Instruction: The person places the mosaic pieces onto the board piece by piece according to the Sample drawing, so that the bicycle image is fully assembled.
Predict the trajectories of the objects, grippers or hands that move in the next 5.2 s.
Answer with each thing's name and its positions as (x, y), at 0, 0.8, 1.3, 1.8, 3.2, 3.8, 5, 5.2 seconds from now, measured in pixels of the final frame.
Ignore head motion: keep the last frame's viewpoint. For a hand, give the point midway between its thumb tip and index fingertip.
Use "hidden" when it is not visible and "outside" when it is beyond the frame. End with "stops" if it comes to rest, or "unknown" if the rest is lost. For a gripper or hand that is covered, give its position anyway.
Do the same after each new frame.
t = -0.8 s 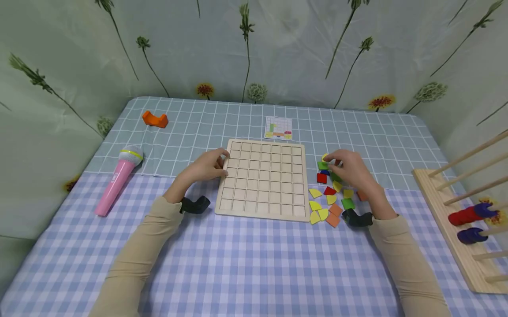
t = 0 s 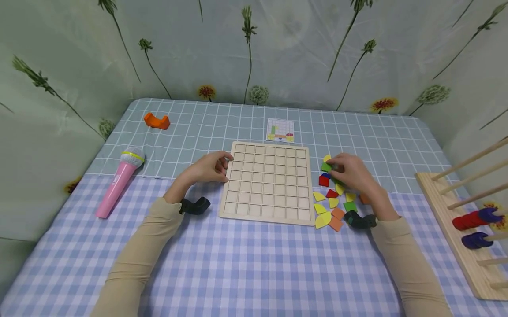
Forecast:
green square tile: (326, 167) (303, 163) (275, 166) (260, 167) (252, 168) stops
right hand: (327, 168) (303, 163) (274, 165) (258, 166) (272, 165) (315, 171) (338, 179) (338, 178)

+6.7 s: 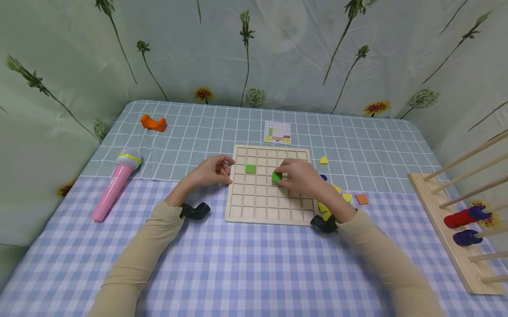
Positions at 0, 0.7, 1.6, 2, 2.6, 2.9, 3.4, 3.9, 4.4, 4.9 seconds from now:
green square tile: (277, 178) (259, 179) (250, 180) stops
right hand: (275, 179) (255, 179) (247, 182) (249, 181) (285, 183) (308, 186) (342, 194) (349, 207) (347, 213) (347, 217)

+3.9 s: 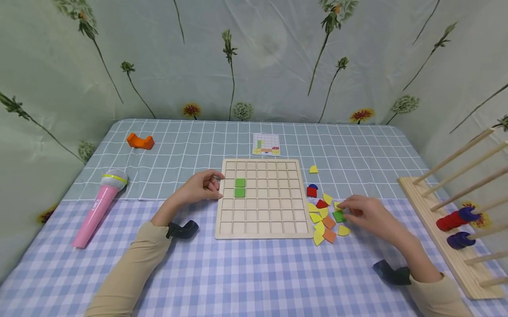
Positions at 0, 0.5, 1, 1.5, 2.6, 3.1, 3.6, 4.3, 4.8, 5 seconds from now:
green square tile: (339, 217) (340, 217) (343, 221) (337, 214) (278, 193) (259, 195) (242, 199) stops
right hand: (340, 214) (339, 221) (338, 225) (333, 217) (275, 195) (254, 196) (238, 202) (233, 202) (240, 197) (250, 193)

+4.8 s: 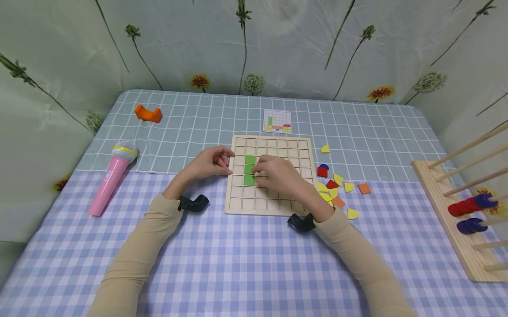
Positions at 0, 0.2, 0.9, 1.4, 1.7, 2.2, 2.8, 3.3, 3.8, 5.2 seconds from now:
yellow quarter-circle tile: (325, 150) (325, 150) (325, 150) (325, 150) (326, 150) (325, 152) (324, 151) (312, 154) (289, 157) (263, 159)
right hand: (250, 177) (261, 173) (297, 162) (322, 151) (325, 150) (326, 151) (325, 152) (311, 155) (287, 159) (260, 160)

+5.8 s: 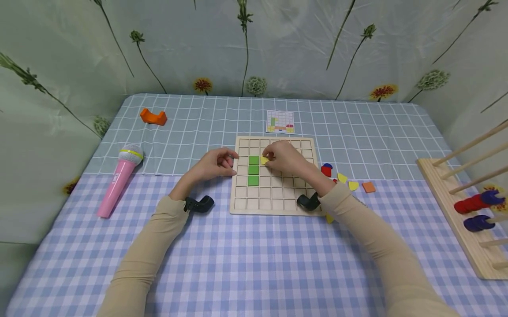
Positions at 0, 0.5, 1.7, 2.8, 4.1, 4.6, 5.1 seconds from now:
yellow quarter-circle tile: (343, 178) (343, 178) hidden (340, 177) (301, 187) (269, 194) (251, 198)
right hand: (262, 160) (266, 158) (327, 172) (340, 179) (298, 190) (267, 196) (249, 201)

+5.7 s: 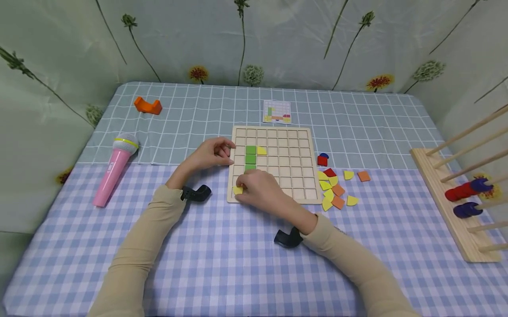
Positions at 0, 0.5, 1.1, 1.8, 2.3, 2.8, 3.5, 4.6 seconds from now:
right hand: (235, 192) (235, 192) (234, 189) (271, 177) (303, 171) (338, 171) (349, 174) (341, 170)

